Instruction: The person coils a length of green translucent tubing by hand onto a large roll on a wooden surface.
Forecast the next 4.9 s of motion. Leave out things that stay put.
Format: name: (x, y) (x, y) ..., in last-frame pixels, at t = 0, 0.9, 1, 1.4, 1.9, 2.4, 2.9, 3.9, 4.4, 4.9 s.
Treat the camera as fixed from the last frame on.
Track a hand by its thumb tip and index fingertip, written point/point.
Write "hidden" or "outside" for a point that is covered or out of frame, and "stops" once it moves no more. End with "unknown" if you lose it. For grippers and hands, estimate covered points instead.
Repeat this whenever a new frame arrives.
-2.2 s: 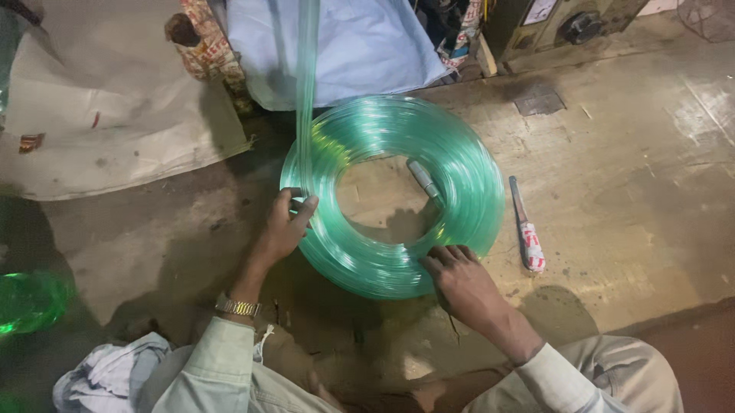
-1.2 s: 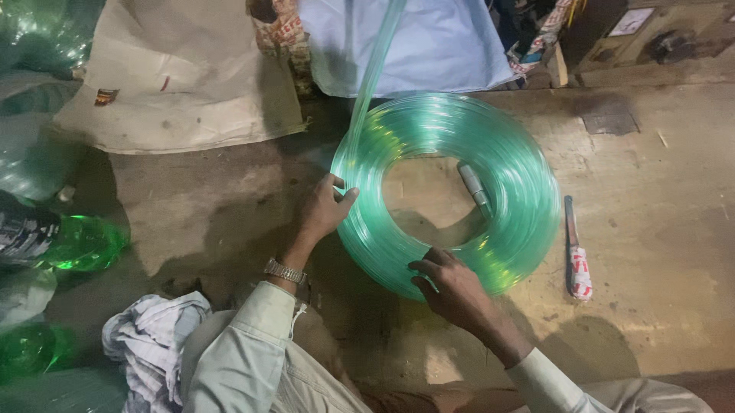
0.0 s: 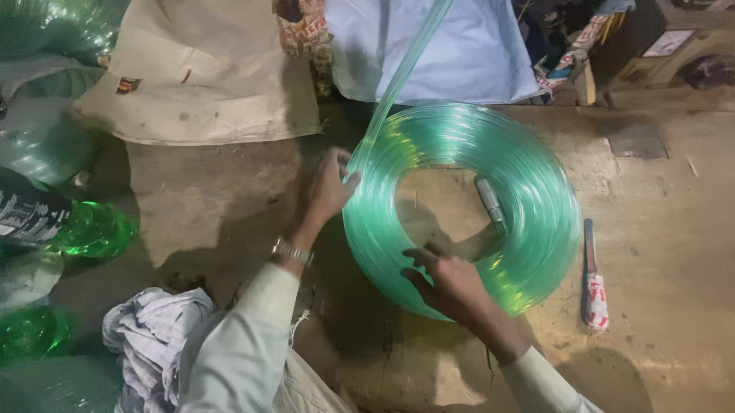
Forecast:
green translucent tubing coil: (455, 135) (451, 133) (453, 132) (446, 130) (460, 130) (464, 133) stops
left hand: (358, 176)/(347, 158) (382, 141)/(386, 124) (380, 142)/(383, 133) (380, 142)/(388, 132) (377, 144)/(397, 130) (406, 132)/(411, 126) (408, 136)/(409, 136) (398, 139)/(408, 135) (367, 126)/(383, 113) (373, 169)/(379, 158)
right hand: (407, 273)/(404, 256) (370, 247)/(370, 232) (371, 247)/(371, 234) (460, 141)/(460, 140) outside/(538, 3) (565, 40)/(578, 43) (559, 88)/(576, 79) (551, 124)/(566, 122) (553, 131)/(563, 127) (582, 140)/(591, 139)

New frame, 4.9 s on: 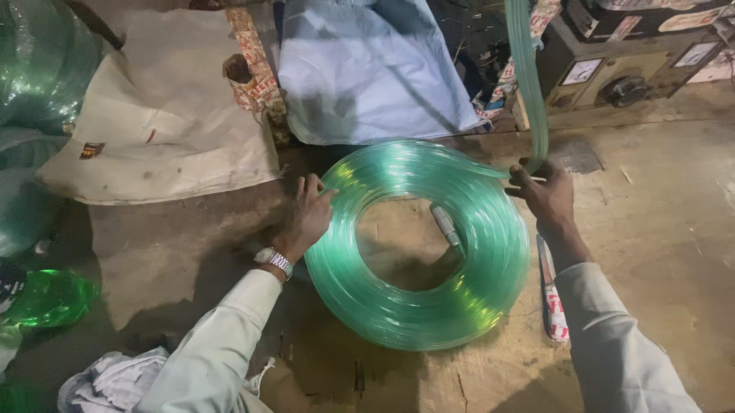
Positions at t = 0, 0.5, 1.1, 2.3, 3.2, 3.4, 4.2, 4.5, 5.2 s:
green translucent tubing coil: (413, 169) (414, 170) (420, 172) (435, 174) (428, 172) (425, 170) (420, 171) (419, 171) (429, 171)
left hand: (330, 208)/(335, 196) (327, 205)/(328, 192) (464, 44)/(446, 3) (372, 219)/(398, 191) (400, 236)/(412, 217) (404, 242)/(407, 228) (402, 258)/(406, 238) (395, 234)/(394, 224) (349, 200)/(337, 176)
right hand: (509, 165)/(519, 162) (512, 183)/(524, 176) (514, 199)/(524, 189) (502, 212)/(503, 206) (500, 226)/(513, 215) (500, 231)/(512, 218) (496, 234)/(506, 220) (478, 246)/(483, 225) (464, 311)/(455, 299)

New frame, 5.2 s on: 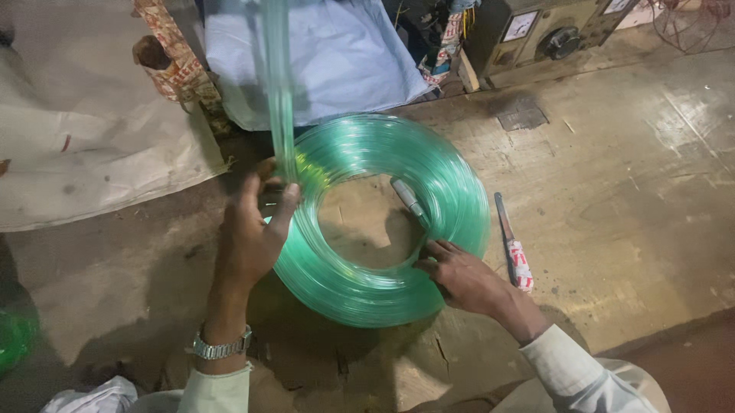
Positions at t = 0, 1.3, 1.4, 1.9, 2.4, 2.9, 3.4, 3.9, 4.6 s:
green translucent tubing coil: (377, 145) (366, 147) (364, 146) (363, 144) (362, 145) (363, 145) (363, 145) (363, 145) (350, 143)
left hand: (292, 187)/(276, 162) (298, 200)/(281, 193) (289, 202)/(285, 196) (293, 207)/(283, 196) (292, 205)/(277, 196) (292, 213)/(279, 201) (289, 215)/(277, 199) (287, 213)/(275, 198) (292, 185)/(294, 167)
right hand: (430, 280)/(421, 270) (411, 292)/(406, 288) (412, 291)/(410, 289) (393, 295)/(391, 284) (358, 295)/(358, 289) (345, 292)/(339, 278) (340, 292)/(332, 280) (344, 252)/(353, 255) (344, 51)/(361, 36)

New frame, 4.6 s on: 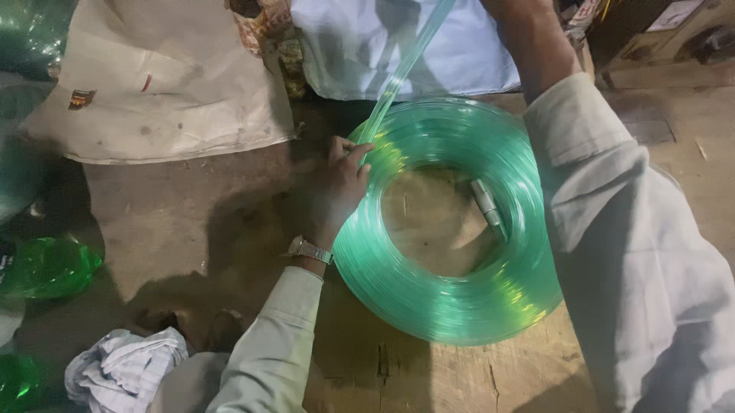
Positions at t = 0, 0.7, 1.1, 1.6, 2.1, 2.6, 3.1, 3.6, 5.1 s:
green translucent tubing coil: (442, 133) (451, 135) (452, 136) (459, 135) (463, 136) (463, 136) (459, 135) (462, 138) (477, 142)
left hand: (367, 169)/(373, 150) (356, 169)/(375, 155) (355, 173)/(373, 155) (385, 150)/(396, 146) (390, 149)/(396, 146) (380, 153)/(395, 143) (374, 147)/(390, 139) outside (445, 168)/(492, 133)
right hand: (461, 22)/(486, 5) (572, 4)/(584, 4) (572, 63)/(577, 55) (559, 90)/(574, 76) (580, 104)/(592, 92) (562, 139)/(571, 128) (558, 151)/(568, 142) (565, 161)/(569, 146) (520, 186)/(532, 180)

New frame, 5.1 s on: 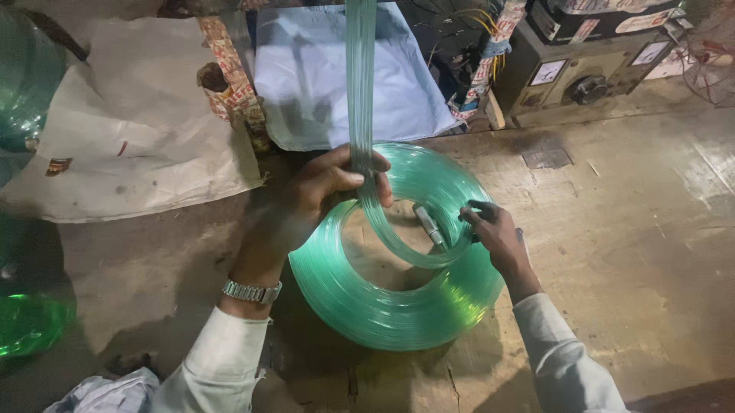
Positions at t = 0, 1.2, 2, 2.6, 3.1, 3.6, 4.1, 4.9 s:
left hand: (364, 183)/(395, 160) (383, 228)/(391, 199) (366, 212)/(357, 196) (343, 216)/(343, 199) (341, 215)/(338, 206) (339, 224)/(337, 215) (334, 222)/(330, 218) (330, 228)/(316, 212)
right hand: (452, 207)/(462, 202) (465, 241)/(481, 230) (471, 244)/(488, 234) (439, 299)/(432, 289) (444, 299)/(440, 294) (465, 288)/(449, 280) (460, 292)/(444, 285) (415, 312)/(408, 297)

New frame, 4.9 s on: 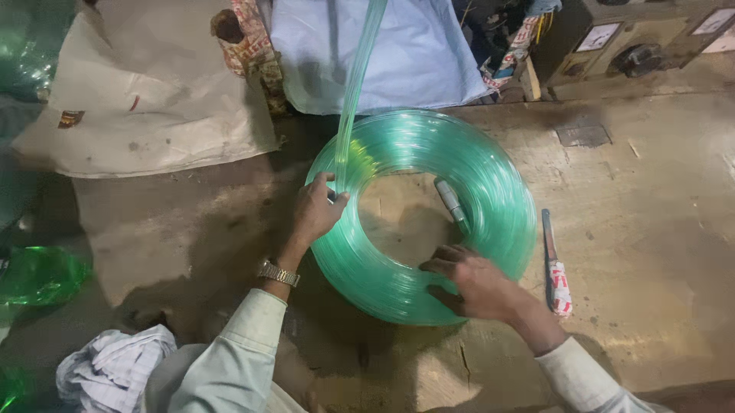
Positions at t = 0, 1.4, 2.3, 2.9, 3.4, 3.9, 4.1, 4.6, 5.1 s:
left hand: (345, 196)/(332, 179) (353, 170)/(344, 148) (348, 162)/(358, 145) (356, 169)/(368, 158) (365, 162)/(376, 157) (378, 156)/(380, 157) (370, 163)/(377, 157) (361, 155)/(375, 153) (351, 204)/(353, 183)
right hand: (431, 289)/(424, 272) (391, 183)/(386, 172) (448, 15)/(454, 13) (525, 69)/(536, 62) (513, 109)/(527, 103) (536, 122)/(543, 112) (524, 141)/(531, 133) (512, 165)/(521, 162) (511, 175)/(523, 169)

